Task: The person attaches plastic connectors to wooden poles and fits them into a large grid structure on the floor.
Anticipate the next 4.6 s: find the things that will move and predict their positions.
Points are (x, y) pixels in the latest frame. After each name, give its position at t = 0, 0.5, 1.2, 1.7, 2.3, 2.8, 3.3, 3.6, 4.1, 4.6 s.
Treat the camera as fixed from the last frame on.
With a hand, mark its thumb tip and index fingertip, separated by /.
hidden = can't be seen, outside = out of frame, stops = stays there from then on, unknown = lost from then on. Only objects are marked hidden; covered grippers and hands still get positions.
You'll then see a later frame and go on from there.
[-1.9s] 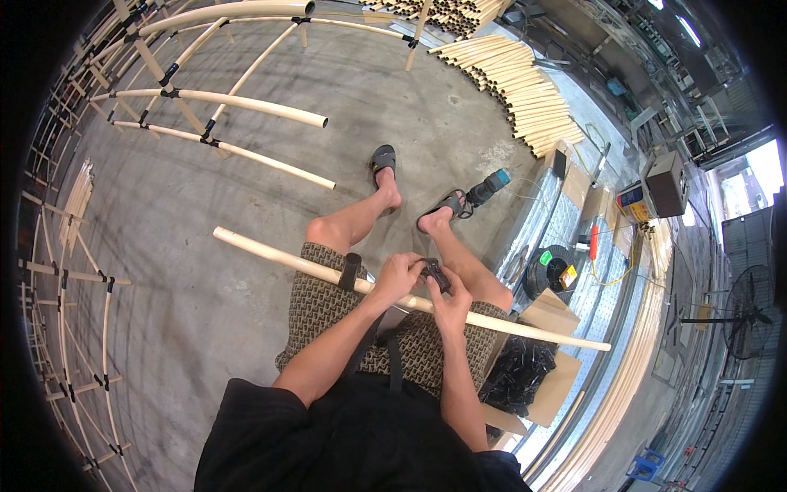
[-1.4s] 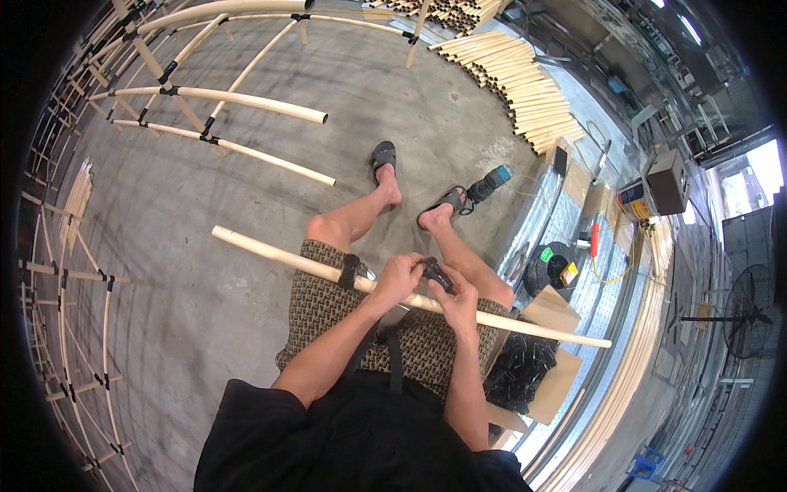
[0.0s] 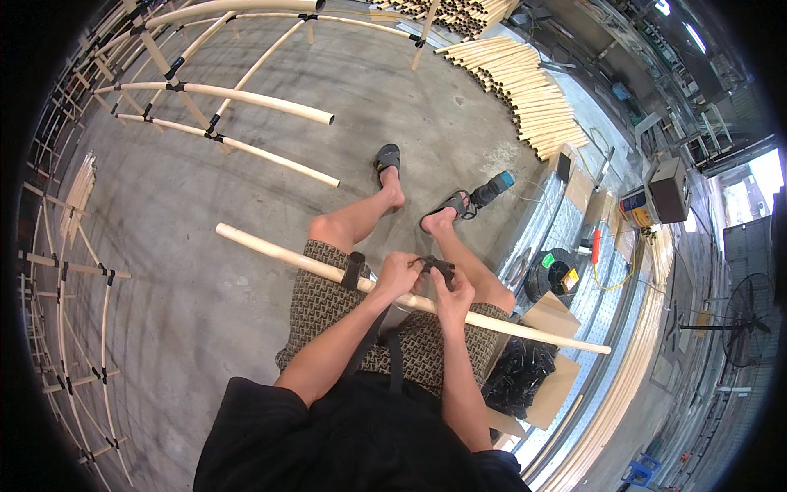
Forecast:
black plastic connector: (438, 268) (439, 256) (432, 262) (428, 266) (425, 272) (419, 273) (420, 272) (420, 273) stops
left hand: (420, 262)/(424, 268) (422, 260)/(418, 257) (355, 271)/(347, 251) (362, 287)/(352, 250) (358, 288)/(349, 251) (358, 289)/(351, 252) (360, 289)/(352, 251) (359, 288)/(350, 251) stops
right hand: (434, 271)/(439, 265) (439, 258)/(443, 258) (433, 262)/(437, 262) (431, 271)/(431, 265) (431, 277)/(431, 266) (424, 274)/(423, 274) (424, 271)/(423, 273) (424, 271)/(423, 274) stops

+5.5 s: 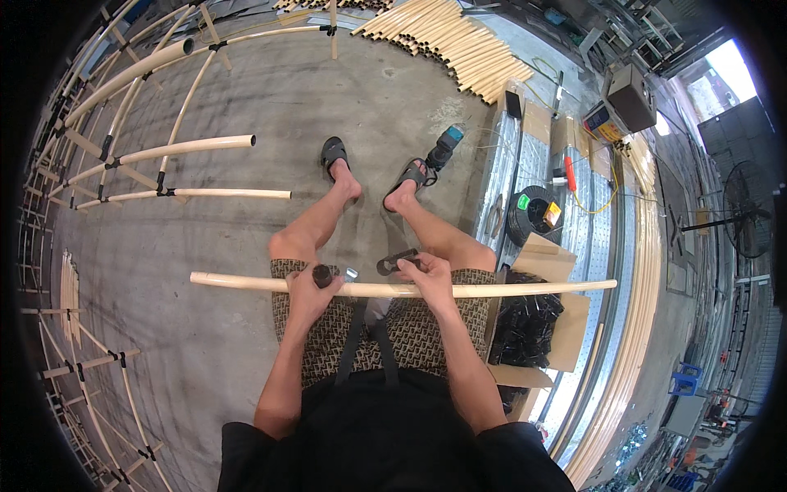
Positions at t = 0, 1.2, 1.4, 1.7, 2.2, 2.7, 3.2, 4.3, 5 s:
long beige pole: (406, 290) (430, 295) (429, 295) (428, 294) (420, 295) (421, 295) (417, 292) (430, 294) (390, 271)
black plastic connector: (323, 276) (243, 280) (242, 281) (240, 282) (242, 284) (243, 283) (241, 282) (247, 281) (282, 280)
black plastic connector: (397, 262) (599, 303) (601, 298) (604, 290) (602, 291) (602, 290) (598, 286) (592, 289) (517, 255)
left hand: (341, 282)/(328, 276) (260, 273)/(255, 279) (260, 272)/(254, 281) (257, 273)/(252, 282) (258, 275)/(254, 280) (258, 275)/(254, 281) (255, 273)/(252, 279) (260, 271)/(258, 279) (298, 271)/(296, 273)
right hand: (400, 262)/(401, 262) (601, 302)/(597, 308) (601, 294)/(600, 301) (602, 289)/(604, 292) (599, 291)/(603, 292) (599, 289)/(601, 292) (591, 283)/(593, 288) (583, 283)/(589, 290) (504, 252)/(518, 253)

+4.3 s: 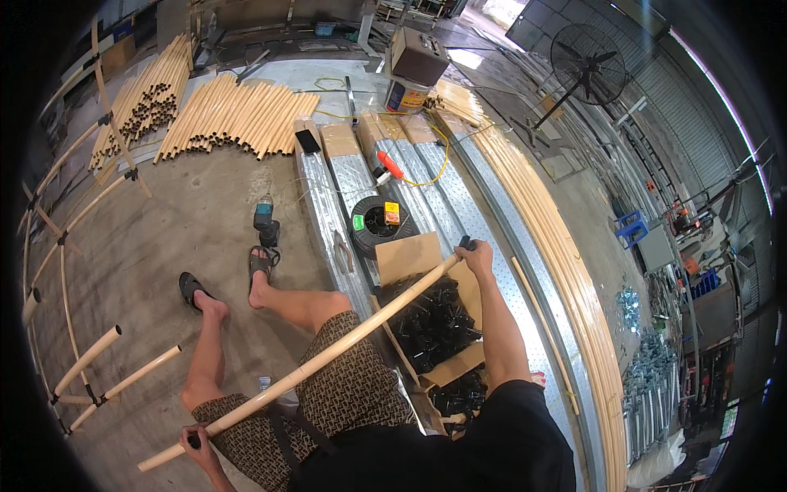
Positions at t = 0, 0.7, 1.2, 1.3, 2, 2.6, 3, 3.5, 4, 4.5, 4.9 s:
long beige pole: (320, 360) (271, 367) (274, 366) (276, 367) (279, 375) (280, 378) (277, 382) (279, 383) (281, 382) stops
black plastic connector: (194, 440) (211, 424) (248, 397) (249, 400) (256, 411) (258, 408) (258, 412) (265, 414) (265, 415) (268, 416) (268, 422)
black plastic connector: (466, 246) (360, 281) (309, 330) (311, 334) (302, 359) (295, 373) (273, 391) (275, 396) (276, 398) (276, 394) (273, 391)
left hand: (196, 426)/(200, 433) (215, 411)/(215, 413) (255, 387)/(245, 387) (259, 390)/(245, 386) (257, 413)/(243, 390) (246, 406)/(251, 392) (261, 407)/(260, 390) (266, 405)/(263, 388) stops
right hand: (453, 249)/(464, 249) (347, 287)/(361, 278) (298, 339)/(309, 328) (299, 342)/(310, 330) (291, 365)/(303, 352) (285, 377)/(290, 363) (266, 394)/(266, 378) (268, 398)/(267, 382) (276, 407)/(267, 385) (288, 406)/(270, 382) (283, 401)/(265, 381)

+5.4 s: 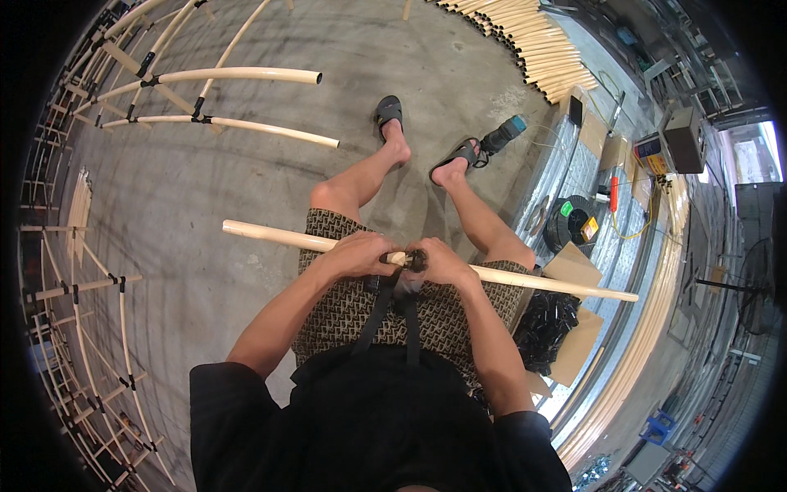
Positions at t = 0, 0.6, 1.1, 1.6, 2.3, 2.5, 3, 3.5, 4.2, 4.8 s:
long beige pole: (430, 266) (430, 265) (431, 264) (431, 266) (436, 266) (436, 266) (436, 267) (436, 266) (443, 265) (482, 270)
black plastic connector: (416, 260) (416, 258) (412, 267) (416, 257) (411, 255) (411, 254) (411, 257) (409, 256) (408, 253) (394, 250)
left hand: (389, 269)/(397, 253) (391, 269)/(393, 257) (391, 268)/(390, 258) (389, 270)/(397, 256) (395, 269)/(406, 242) (404, 276)/(410, 243) (411, 275)/(424, 245) (409, 273)/(419, 244) (406, 270)/(417, 240) (400, 267)/(411, 244)
right hand: (407, 276)/(409, 258) (410, 282)/(411, 262) (409, 268)/(411, 255) (410, 275)/(411, 263) (411, 274)/(418, 252) (412, 271)/(419, 250) (421, 265)/(414, 253) (417, 250)/(411, 246) (409, 246)/(402, 241) (397, 243)/(393, 241)

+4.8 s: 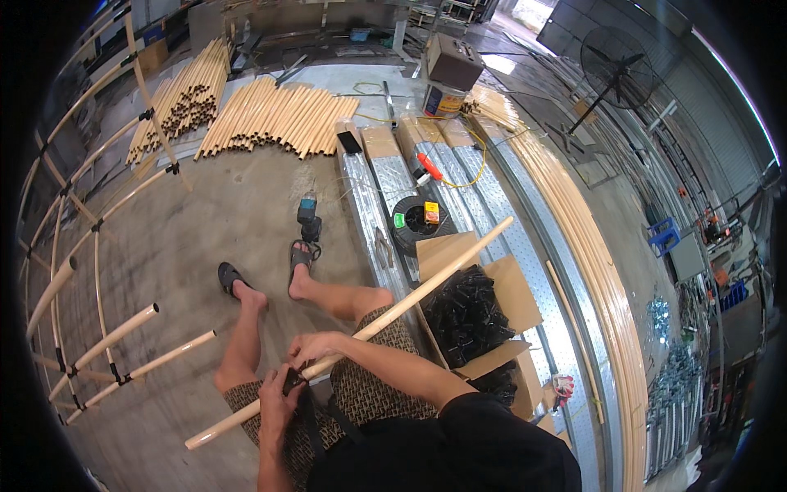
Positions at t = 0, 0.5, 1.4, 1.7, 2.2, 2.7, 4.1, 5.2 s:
long beige pole: (363, 335) (362, 334) (365, 333) (355, 338) (356, 337) (353, 333) (321, 363) (314, 361)
black plastic connector: hidden hidden hidden hidden hidden hidden (244, 389) (228, 394)
black plastic connector: (294, 378) (293, 381) (295, 379) (292, 381) (289, 382) (274, 372) (247, 381) (255, 381)
black plastic connector: hidden hidden hidden hidden hidden hidden (470, 347) (310, 341)
left hand: (303, 386)/(293, 367) (301, 386)/(290, 366) (303, 386)/(294, 368) (300, 386)/(290, 365) (299, 386)/(290, 368) (285, 377)/(271, 360) (264, 386)/(253, 377) (295, 345)/(292, 331)
right hand: (295, 371)/(293, 370) (296, 371)/(290, 372) (296, 368)/(296, 369) (296, 372)/(292, 372) (291, 372)/(290, 372) (281, 353)/(280, 345) (469, 338)/(469, 340) (311, 353)/(307, 337)

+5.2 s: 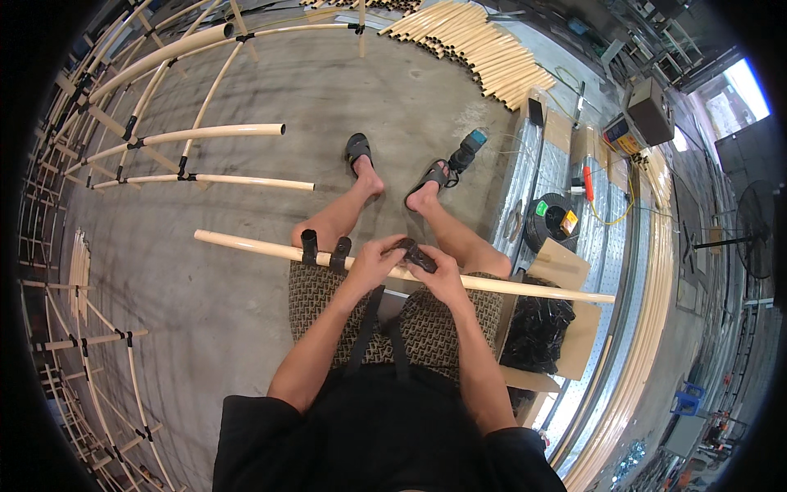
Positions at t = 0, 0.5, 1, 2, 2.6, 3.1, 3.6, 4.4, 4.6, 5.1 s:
black plastic connector: (417, 255) (415, 259) (411, 256) (408, 256) (406, 258) (404, 252) (411, 251) (409, 253) (404, 241) (405, 241)
right hand: (410, 266)/(415, 249) (410, 268)/(417, 249) (415, 269)/(422, 251) (413, 274)/(422, 256) (410, 275)/(422, 259) (416, 274)/(424, 263) (410, 259)/(415, 245) (411, 261)/(418, 241) (408, 252)/(410, 247) (409, 249)/(410, 249)

